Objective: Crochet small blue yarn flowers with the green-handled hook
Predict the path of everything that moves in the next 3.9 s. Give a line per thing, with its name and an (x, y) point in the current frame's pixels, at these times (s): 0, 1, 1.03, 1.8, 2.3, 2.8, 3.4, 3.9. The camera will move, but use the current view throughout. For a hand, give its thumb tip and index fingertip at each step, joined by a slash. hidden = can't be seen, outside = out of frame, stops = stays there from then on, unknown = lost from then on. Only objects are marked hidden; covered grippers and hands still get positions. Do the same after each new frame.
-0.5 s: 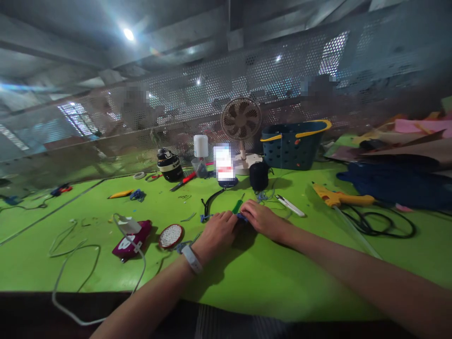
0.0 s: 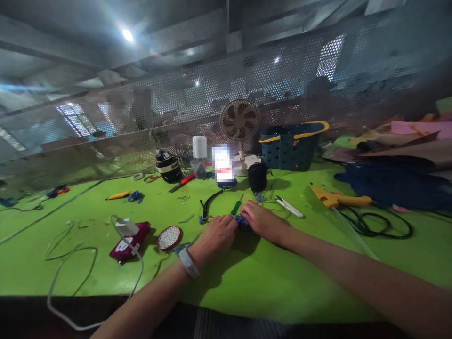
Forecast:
left hand: (232, 228)/(235, 231) (238, 223)/(235, 226) (238, 224)/(236, 226) (234, 220)/(224, 217) (238, 226)/(230, 220) (239, 225)/(228, 220) (235, 223)/(225, 219) (234, 223)/(225, 219)
right hand: (243, 213)/(240, 216) (239, 217)/(237, 220) (239, 217)/(237, 221) (239, 221)/(236, 224) (237, 221)/(236, 223) (237, 220)/(234, 224) (245, 225)/(229, 222) (249, 227)/(233, 217)

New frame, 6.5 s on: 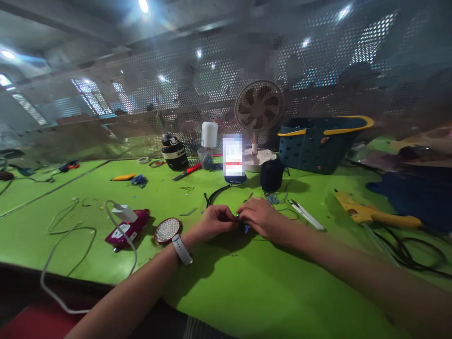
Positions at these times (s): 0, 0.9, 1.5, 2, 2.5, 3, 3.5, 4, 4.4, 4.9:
left hand: (241, 228)/(234, 224) (240, 226)/(236, 221) (241, 228)/(237, 221) (240, 228)/(235, 221) (241, 228)/(235, 220) (243, 229)/(240, 220) (244, 227)/(240, 223) (242, 222)/(233, 220) (240, 225)/(230, 215) (240, 225)/(230, 217)
right hand: (245, 219)/(239, 222) (244, 228)/(240, 227) (244, 228)/(241, 227) (246, 230)/(243, 229) (243, 224)/(243, 225) (244, 222)/(243, 223) (245, 220)/(243, 223) (244, 224)/(243, 226) (245, 229)/(242, 231) (246, 222)/(244, 223)

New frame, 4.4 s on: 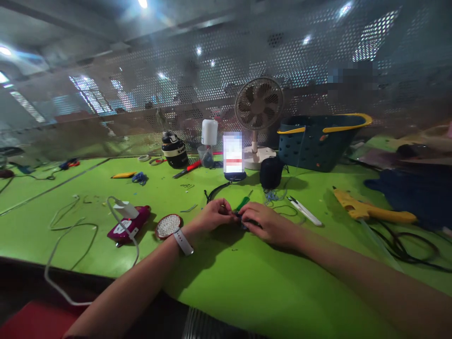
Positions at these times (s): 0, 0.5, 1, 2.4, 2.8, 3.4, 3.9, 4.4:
small blue yarn flower piece: (242, 222) (243, 224) (243, 224) (239, 218) (238, 216) (238, 215) (236, 209) (236, 210)
left hand: (239, 220)/(230, 211) (240, 221)/(229, 213) (240, 220)/(229, 213) (230, 220)/(234, 223) (228, 219)/(229, 219) (229, 222)/(232, 226) stops
right hand: (244, 225)/(242, 226) (245, 218)/(244, 219) (244, 221)/(242, 221) (240, 222)/(240, 220) (243, 222)/(240, 221) (243, 222)/(241, 222) (240, 214)/(234, 210) (239, 217)/(236, 216)

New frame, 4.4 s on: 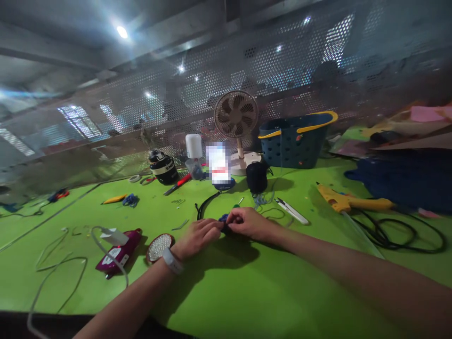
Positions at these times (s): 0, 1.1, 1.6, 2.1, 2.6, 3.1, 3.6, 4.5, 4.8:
left hand: (220, 232)/(221, 235) (221, 226)/(219, 224) (226, 231)/(225, 228) (225, 228)/(225, 228) (222, 228)/(226, 230) (222, 227)/(226, 227) (224, 232)/(229, 232) stops
right hand: (228, 227)/(226, 226) (229, 225)/(228, 224) (228, 226)/(229, 226) (228, 228)/(229, 226) (228, 227)/(229, 226) (230, 221)/(231, 222) (233, 207)/(234, 207) (230, 228)/(227, 230) (231, 227)/(227, 230)

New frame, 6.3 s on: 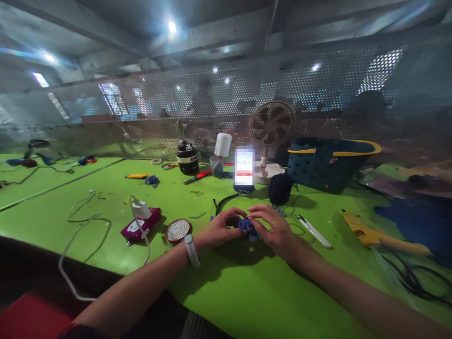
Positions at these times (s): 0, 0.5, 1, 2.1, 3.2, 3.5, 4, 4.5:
small blue yarn flower piece: (246, 226) (245, 221) (247, 224) (248, 225) (250, 226) (247, 224) (254, 241) (251, 238)
left hand: (248, 234)/(247, 219) (247, 228)/(247, 211) (249, 231)/(248, 222) (248, 226)/(245, 225) (245, 226)/(244, 225) (244, 223)/(242, 224) (250, 245)/(249, 245) (242, 226)/(245, 218)
right hand: (251, 221)/(246, 220) (252, 225)/(251, 225) (252, 222)/(251, 224) (248, 218)/(250, 224) (253, 213)/(256, 221) (251, 219)/(252, 226) (246, 223)/(251, 230) (249, 221)/(251, 220)

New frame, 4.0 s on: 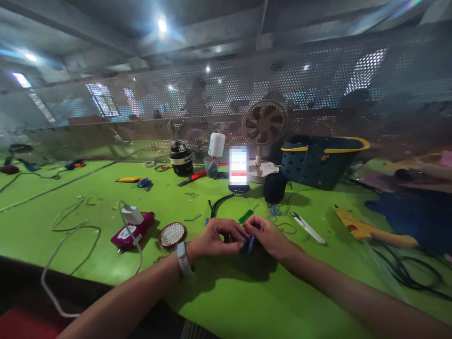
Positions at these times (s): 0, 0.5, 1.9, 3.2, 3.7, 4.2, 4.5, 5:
left hand: (246, 246)/(245, 247) (238, 227)/(241, 219) (243, 234)/(236, 229) (245, 242)/(236, 234) (244, 241)/(245, 239) stops
right hand: (241, 224)/(247, 230) (244, 221)/(247, 220) (242, 227)/(244, 225) (240, 228)/(245, 226) (242, 229)/(245, 224) (240, 234)/(237, 220) (239, 233)/(236, 221) (246, 237)/(242, 232)

